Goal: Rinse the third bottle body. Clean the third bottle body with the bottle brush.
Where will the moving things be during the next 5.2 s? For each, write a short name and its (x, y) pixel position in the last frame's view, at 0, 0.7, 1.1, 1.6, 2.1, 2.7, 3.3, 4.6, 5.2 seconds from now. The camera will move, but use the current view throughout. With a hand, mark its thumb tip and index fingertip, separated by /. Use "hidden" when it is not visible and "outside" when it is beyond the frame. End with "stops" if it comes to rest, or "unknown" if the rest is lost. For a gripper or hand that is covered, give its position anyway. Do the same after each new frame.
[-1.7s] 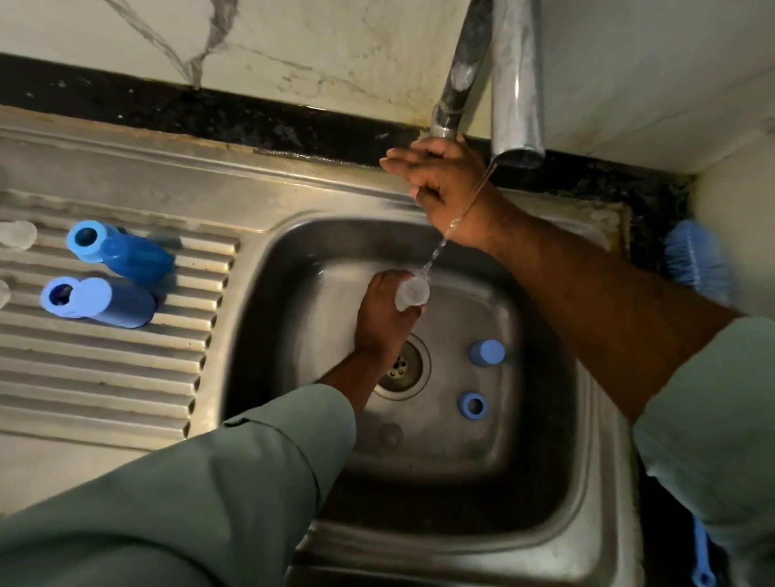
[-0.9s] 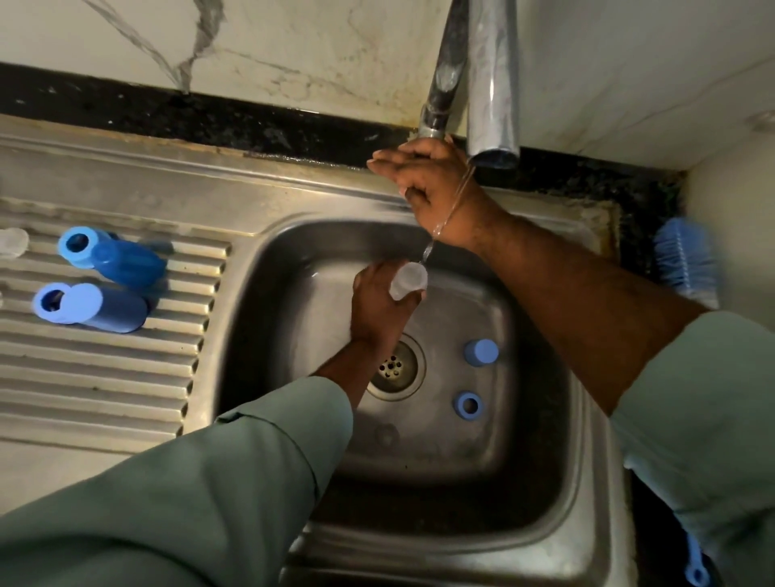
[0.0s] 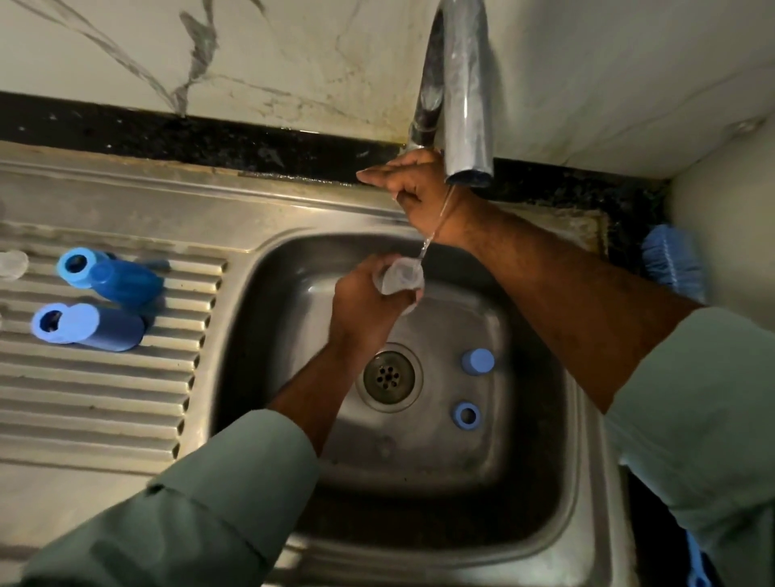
clear plastic baby bottle body: (402, 280) (406, 286) (394, 331) (415, 345) (438, 361) (254, 327) (206, 351) (220, 354) (223, 344)
blue and white bottle brush: (681, 288) (681, 288) (681, 288) (681, 288) (641, 299) (423, 321) (419, 331) (401, 324) (381, 341)
chrome tap handle: (417, 150) (416, 180) (418, 170) stops
left hand: (420, 294)/(404, 262) (422, 277)/(412, 248) (399, 313)/(416, 327) (440, 432)/(435, 374) (448, 389)/(473, 337) (283, 350)/(269, 277) (231, 371)/(225, 301) (300, 394)/(281, 338) (285, 388)/(273, 329)
right hand: (382, 191)/(404, 166) (410, 164)/(397, 153) (510, 286)/(494, 289) (594, 417)/(589, 428) (693, 467)/(684, 466) (581, 512)/(564, 484) (585, 553)/(569, 525) (537, 530)/outside (489, 557)/outside

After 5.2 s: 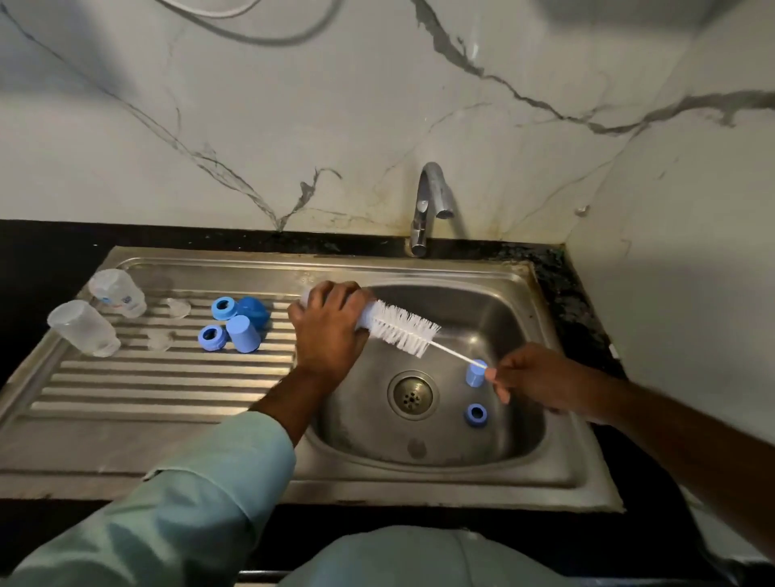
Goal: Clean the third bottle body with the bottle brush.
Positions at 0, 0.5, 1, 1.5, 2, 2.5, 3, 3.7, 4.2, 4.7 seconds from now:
clear plastic baby bottle body: (337, 306) (344, 337) (341, 329) (334, 329) (337, 326) (344, 336) (335, 304) (333, 305) (339, 306) (358, 310)
blue and white bottle brush: (409, 334) (410, 321) (412, 321) (398, 337) (398, 348) (401, 347) (402, 306) (396, 314) (402, 297) (425, 312)
left hand: (365, 334)/(362, 295) (357, 320)/(357, 309) (325, 289)/(352, 323) (300, 297)/(314, 316) (310, 283)/(327, 304) (343, 291)/(341, 317) (338, 295)/(319, 289) (332, 294)/(323, 294) (341, 291)/(328, 295) (355, 303)/(336, 290)
right hand: (484, 368)/(500, 395) (503, 330)/(506, 330) (495, 328)/(501, 332) (472, 355)/(493, 370) (485, 396)/(498, 384) (503, 351)/(501, 339) (478, 324)/(492, 341) (467, 345)/(489, 353) (474, 300)/(486, 316) (492, 310)/(505, 328)

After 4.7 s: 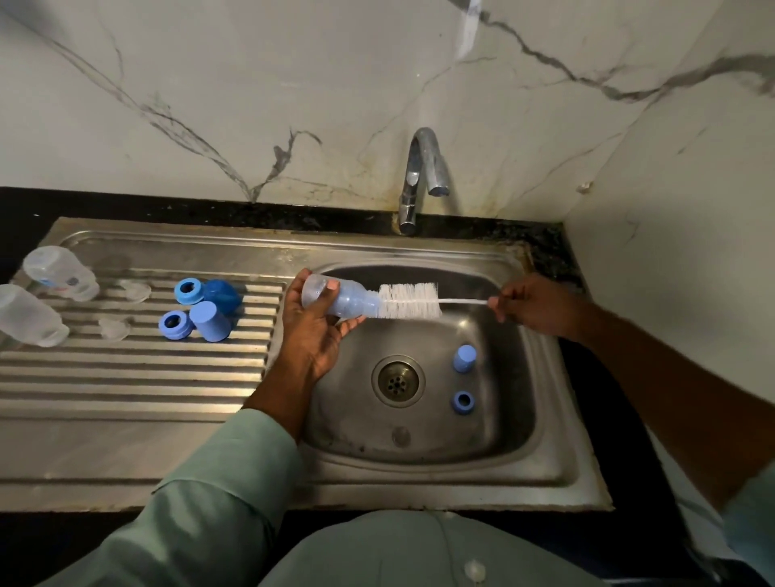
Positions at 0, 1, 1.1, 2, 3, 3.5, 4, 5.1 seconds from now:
clear plastic baby bottle body: (339, 298) (313, 305) (322, 305) (318, 294) (315, 287) (335, 280) (321, 255) (389, 298)
blue and white bottle brush: (413, 301) (373, 304) (372, 291) (370, 286) (363, 277) (377, 259) (393, 273) (384, 274)
left hand: (336, 290)/(315, 274) (332, 285)/(294, 298) (346, 288)/(306, 299) (341, 272)/(307, 289) (339, 267)/(313, 279) (358, 276)/(327, 271) (319, 236)/(316, 253) (399, 295)/(373, 280)
right hand: (488, 301)/(501, 321) (417, 373)/(399, 326) (414, 362)/(399, 314) (412, 360)/(395, 322) (409, 357)/(392, 309) (411, 327)/(398, 285) (428, 348)/(417, 315) (441, 350)/(424, 308)

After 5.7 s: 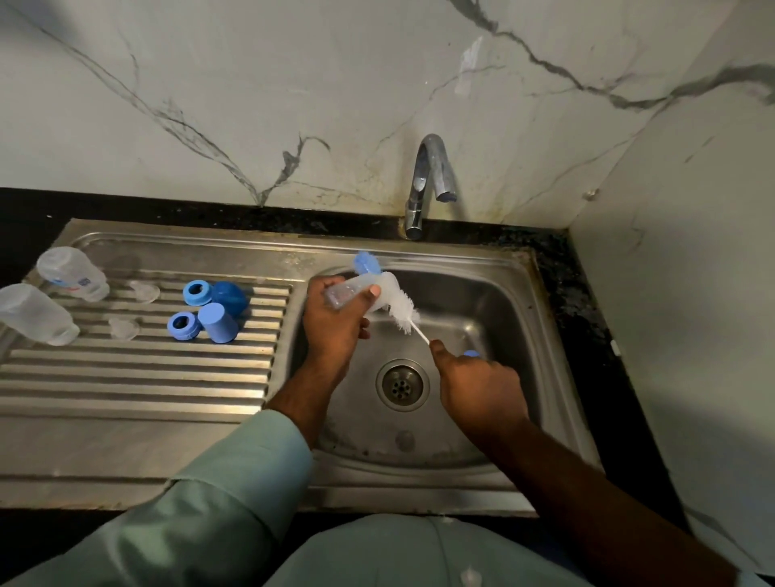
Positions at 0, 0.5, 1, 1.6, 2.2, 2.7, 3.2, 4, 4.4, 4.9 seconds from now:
clear plastic baby bottle body: (361, 292) (389, 307) (401, 311) (391, 326) (375, 306) (329, 286) (368, 296) (370, 302) (333, 275) (360, 285)
blue and white bottle brush: (400, 307) (410, 306) (409, 301) (398, 290) (390, 285) (371, 304) (387, 282) (372, 267) (361, 274) (372, 258)
left hand: (378, 286)/(352, 278) (403, 313)/(371, 307) (412, 320)/(394, 296) (394, 317)/(382, 307) (394, 299)/(381, 293) (357, 279)/(348, 277) (374, 282)/(376, 279) (368, 281)/(372, 284) (349, 257)/(346, 261) (365, 258)/(371, 267)
right hand: (449, 359)/(430, 317) (447, 351)/(435, 318) (446, 357)/(432, 322) (435, 347)/(424, 343) (433, 352)/(418, 337) (421, 370)/(408, 364) (428, 348)/(419, 359) (414, 339)/(413, 364) (406, 342)/(400, 358) (410, 336)/(410, 359)

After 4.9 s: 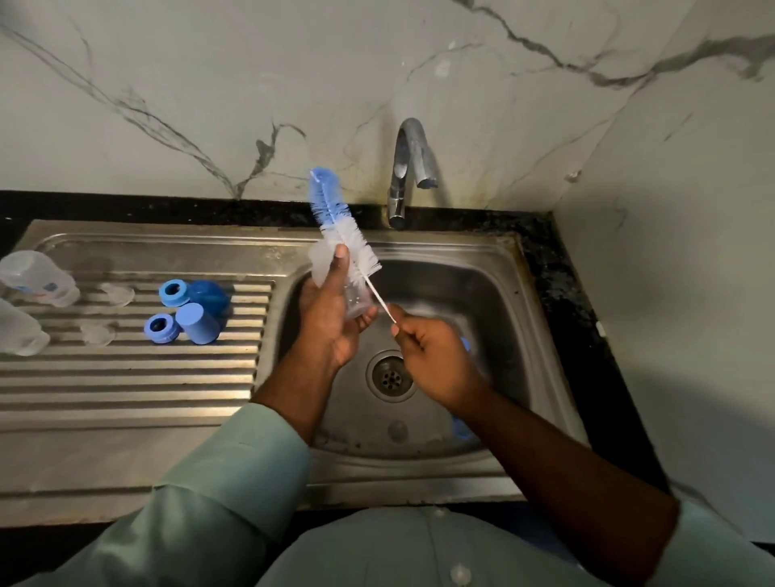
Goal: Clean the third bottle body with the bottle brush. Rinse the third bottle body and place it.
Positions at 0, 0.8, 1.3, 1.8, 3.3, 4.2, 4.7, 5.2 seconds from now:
clear plastic baby bottle body: (343, 278) (355, 262) (331, 257) (322, 280) (345, 299) (425, 281) (527, 321) (448, 294)
blue and white bottle brush: (354, 251) (372, 240) (361, 265) (351, 281) (397, 318) (475, 325) (555, 301) (561, 273)
left hand: (347, 251)/(353, 260) (352, 232)/(382, 231) (323, 222)/(357, 222) (323, 244)/(353, 257) (298, 262)/(362, 276) (435, 259)/(407, 275) (543, 313)/(515, 302) (457, 277)/(443, 276)
right hand: (396, 328)/(397, 352) (406, 319)/(404, 332) (407, 341)/(399, 347) (402, 348)/(396, 361) (445, 388)/(424, 346) (529, 399)/(516, 390) (590, 373)/(586, 344) (474, 293)/(470, 282)

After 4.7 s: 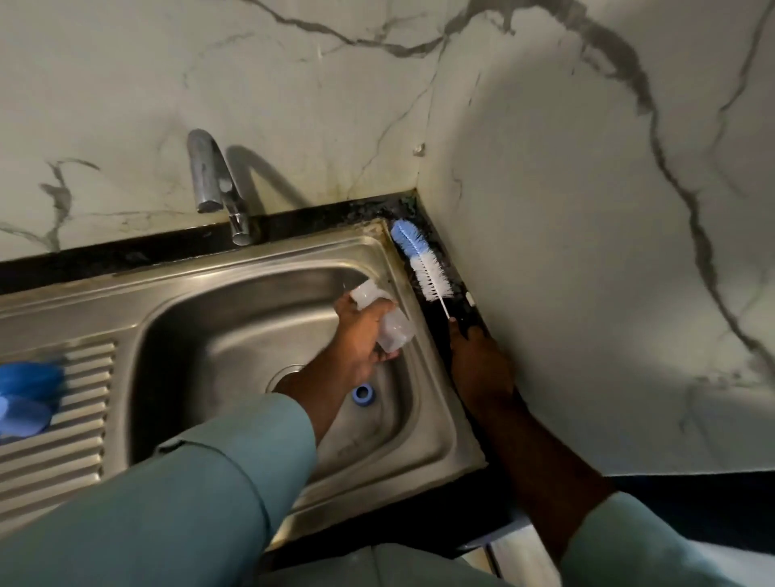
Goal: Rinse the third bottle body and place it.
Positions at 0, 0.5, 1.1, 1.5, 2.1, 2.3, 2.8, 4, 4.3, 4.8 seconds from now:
clear plastic baby bottle body: (383, 316) (302, 306) (265, 302) (255, 293) (252, 298) (260, 297) (264, 290) (258, 295) (255, 296) (265, 302)
blue and white bottle brush: (432, 278) (429, 250) stops
left hand: (393, 305)/(371, 298) (303, 288)/(297, 287) (254, 286)/(264, 293) (244, 284)/(254, 285) (245, 277)/(258, 286) (258, 284)/(261, 284) (243, 280)/(272, 285) (237, 278)/(263, 284) (241, 293)/(263, 287) (264, 282)/(269, 288)
right hand: (460, 348)/(455, 319) (329, 298)/(328, 285) (240, 252)/(208, 239) (226, 251)/(212, 243) (232, 259)/(214, 248) (245, 253)/(210, 242) (243, 251)/(206, 237) stops

